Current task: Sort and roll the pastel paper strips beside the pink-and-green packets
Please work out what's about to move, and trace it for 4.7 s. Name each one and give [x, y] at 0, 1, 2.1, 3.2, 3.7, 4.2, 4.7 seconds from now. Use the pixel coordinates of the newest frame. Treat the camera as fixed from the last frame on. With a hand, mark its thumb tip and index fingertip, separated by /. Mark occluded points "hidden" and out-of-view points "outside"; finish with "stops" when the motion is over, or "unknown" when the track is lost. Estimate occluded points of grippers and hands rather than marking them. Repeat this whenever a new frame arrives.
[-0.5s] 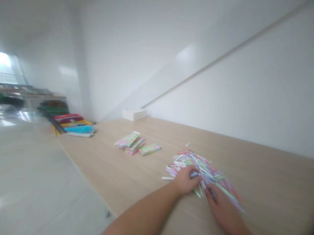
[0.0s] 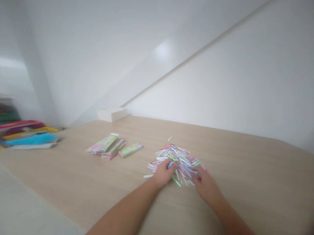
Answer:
light blue pen: [170, 164] [170, 166] [174, 172] [175, 173] [175, 172] [180, 181] [181, 185]
light blue pen barrel: hidden [206, 176] [193, 167] hidden hidden [204, 191] [205, 193]
left hand: [177, 163]/[176, 166] [177, 166]/[176, 170] [180, 173]/[178, 177] [180, 174]/[179, 176] [179, 174]/[178, 176] [183, 183]/[185, 182] [185, 187]/[185, 187]
right hand: [192, 172]/[190, 170] [200, 174]/[197, 173] [192, 169]/[190, 168] [190, 168]/[186, 168] [191, 165]/[191, 166] [194, 186]/[192, 184] [195, 187]/[193, 186]

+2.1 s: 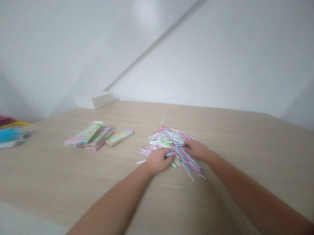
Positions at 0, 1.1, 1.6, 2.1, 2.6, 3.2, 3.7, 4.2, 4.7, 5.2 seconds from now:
light blue pen: [169, 155] [169, 155] [169, 154] [175, 162] [176, 165] [176, 166] [176, 166] [176, 165] [177, 167] [179, 168]
light blue pen barrel: [187, 146] hidden hidden [198, 168] [199, 169] [198, 169] [199, 170] [199, 169] [197, 170] [197, 172]
left hand: [174, 155]/[173, 158] [174, 156]/[174, 157] [174, 155]/[173, 158] [178, 164]/[180, 162] [180, 167]/[180, 167] [180, 168]/[182, 166] [180, 168]/[181, 166] [180, 168]/[182, 166] [180, 168]/[183, 167] [182, 170]/[181, 170]
right hand: [186, 149]/[184, 148] [184, 148]/[180, 149] [185, 145]/[185, 146] [189, 165]/[186, 163] [190, 165]/[188, 164] [190, 166]/[187, 164] [190, 166]/[188, 164] [190, 166]/[188, 164] [189, 167]/[186, 165] [188, 169]/[184, 166]

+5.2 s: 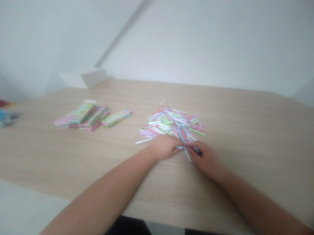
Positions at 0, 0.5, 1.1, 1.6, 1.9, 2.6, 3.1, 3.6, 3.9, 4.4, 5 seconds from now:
light blue pen: [180, 148] [181, 149] [175, 139] [174, 139] [177, 143] [176, 143] [173, 140] [171, 138] [175, 137] [181, 142] [182, 143]
light blue pen barrel: [198, 151] [195, 152] [207, 146] [210, 146] [202, 149] [207, 146] [209, 142] [199, 147] [201, 145] [207, 140] [206, 140]
left hand: [183, 150]/[181, 149] [185, 152]/[182, 151] [180, 143]/[180, 136] [178, 141]/[177, 141] [182, 147]/[180, 143] [181, 144]/[180, 146] [181, 141]/[180, 144] [177, 128]/[177, 136] [179, 129]/[180, 137] [183, 140]/[183, 144] [184, 142]/[182, 147]
right hand: [189, 148]/[185, 146] [187, 150]/[182, 148] [200, 142]/[197, 141] [201, 142]/[198, 141] [193, 145]/[190, 144] [196, 144]/[197, 134] [203, 138]/[196, 139] [197, 139]/[192, 144] [201, 138]/[194, 141] [201, 141]/[202, 137] [201, 142]/[200, 139]

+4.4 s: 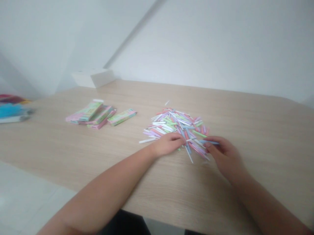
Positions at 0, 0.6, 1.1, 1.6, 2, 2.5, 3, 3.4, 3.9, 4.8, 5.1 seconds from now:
light blue pen: [184, 144] [185, 144] [187, 147] [188, 148] [189, 149] [186, 148] [186, 149] [187, 147] [188, 148] [146, 125] [139, 121]
light blue pen barrel: [210, 142] [209, 143] [200, 147] [200, 149] hidden hidden hidden hidden hidden hidden hidden
left hand: [186, 141]/[186, 146] [186, 144]/[185, 148] [188, 149]/[190, 150] [187, 151]/[187, 149] [190, 151]/[191, 150] [189, 151]/[191, 150] [190, 151]/[191, 149] [189, 150]/[190, 148] [191, 150]/[192, 148] [168, 127]/[165, 127] [141, 125]/[138, 125]
right hand: [204, 143]/[205, 140] [204, 144]/[204, 141] [197, 149]/[196, 146] [196, 150]/[194, 147] [197, 147]/[197, 146] [202, 150]/[199, 148] [202, 153]/[200, 151] [200, 152]/[199, 150] [201, 147]/[203, 156] [196, 147]/[197, 137] unknown

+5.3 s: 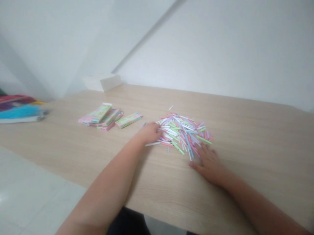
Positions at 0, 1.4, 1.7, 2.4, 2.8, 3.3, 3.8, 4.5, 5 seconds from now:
left hand: [162, 133]/[160, 130] [176, 146]/[177, 148] [176, 145]/[176, 147] [181, 144]/[180, 147] [170, 144]/[168, 142] [165, 146]/[167, 148] [169, 143]/[167, 144] [180, 146]/[180, 146] [186, 154]/[185, 152]

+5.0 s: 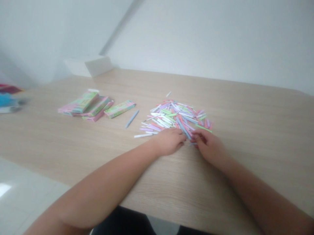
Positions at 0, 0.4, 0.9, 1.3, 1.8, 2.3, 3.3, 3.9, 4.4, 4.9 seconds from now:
short blue pen cap: [193, 144] [207, 157] [210, 169] [203, 160] [196, 149] [190, 140] hidden hidden [193, 139] [195, 138]
left hand: [184, 144]/[183, 143] [177, 148]/[172, 145] [193, 156]/[194, 144] [216, 198]/[220, 171] [191, 154]/[193, 152] [189, 149]/[189, 148] [191, 136]/[193, 136] stops
right hand: [193, 137]/[191, 134] [206, 141]/[198, 141] [228, 146]/[230, 146] [220, 165]/[220, 158] [198, 140]/[200, 139] [195, 135]/[195, 135] [188, 147]/[186, 144] [191, 143]/[190, 145] [199, 138]/[193, 130] [201, 136]/[196, 133]

